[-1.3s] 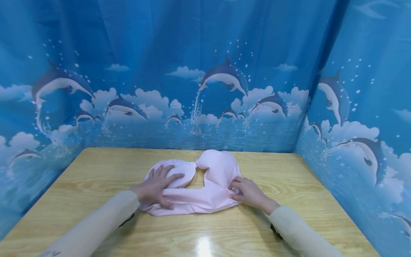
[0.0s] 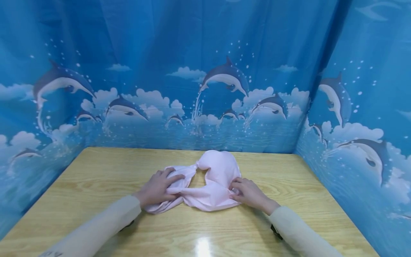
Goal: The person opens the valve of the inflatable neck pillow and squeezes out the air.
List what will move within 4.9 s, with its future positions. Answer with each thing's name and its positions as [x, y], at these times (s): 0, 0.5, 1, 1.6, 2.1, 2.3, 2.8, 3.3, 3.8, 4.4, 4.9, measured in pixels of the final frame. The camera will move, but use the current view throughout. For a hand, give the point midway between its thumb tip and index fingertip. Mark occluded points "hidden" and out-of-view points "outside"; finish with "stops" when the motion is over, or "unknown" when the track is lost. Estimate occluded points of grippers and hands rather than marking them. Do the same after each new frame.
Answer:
left hand: [182, 187] [175, 194] [172, 192] [176, 190] [177, 190] [180, 190] [184, 191] [185, 192] [187, 192] [190, 190] [191, 195]

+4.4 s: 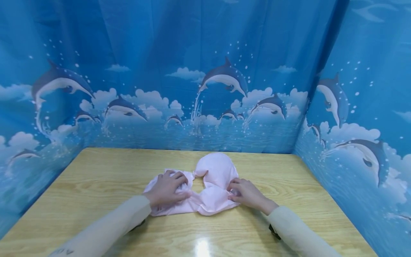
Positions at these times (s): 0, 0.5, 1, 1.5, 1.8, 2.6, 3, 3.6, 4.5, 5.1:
left hand: [189, 190] [190, 195] [194, 186] [199, 184] [201, 187] [199, 189] [202, 192] [200, 194] [201, 189] [200, 190]

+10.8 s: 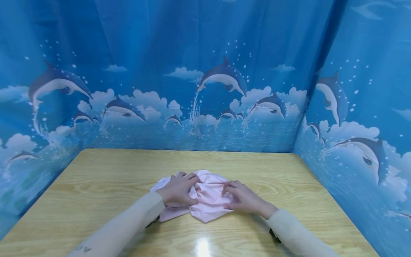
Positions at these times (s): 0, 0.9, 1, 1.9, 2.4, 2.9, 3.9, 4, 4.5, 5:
left hand: [201, 193] [199, 192] [199, 192] [199, 195] [203, 193] [202, 196] [199, 197] [199, 197] [200, 200] [202, 202]

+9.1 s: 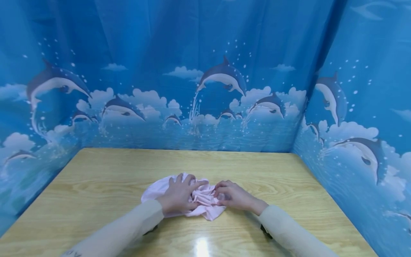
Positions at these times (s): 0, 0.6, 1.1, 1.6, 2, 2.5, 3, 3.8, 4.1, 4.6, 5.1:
left hand: [204, 194] [200, 195] [203, 198] [202, 201] [201, 198] [201, 197] [203, 202] stops

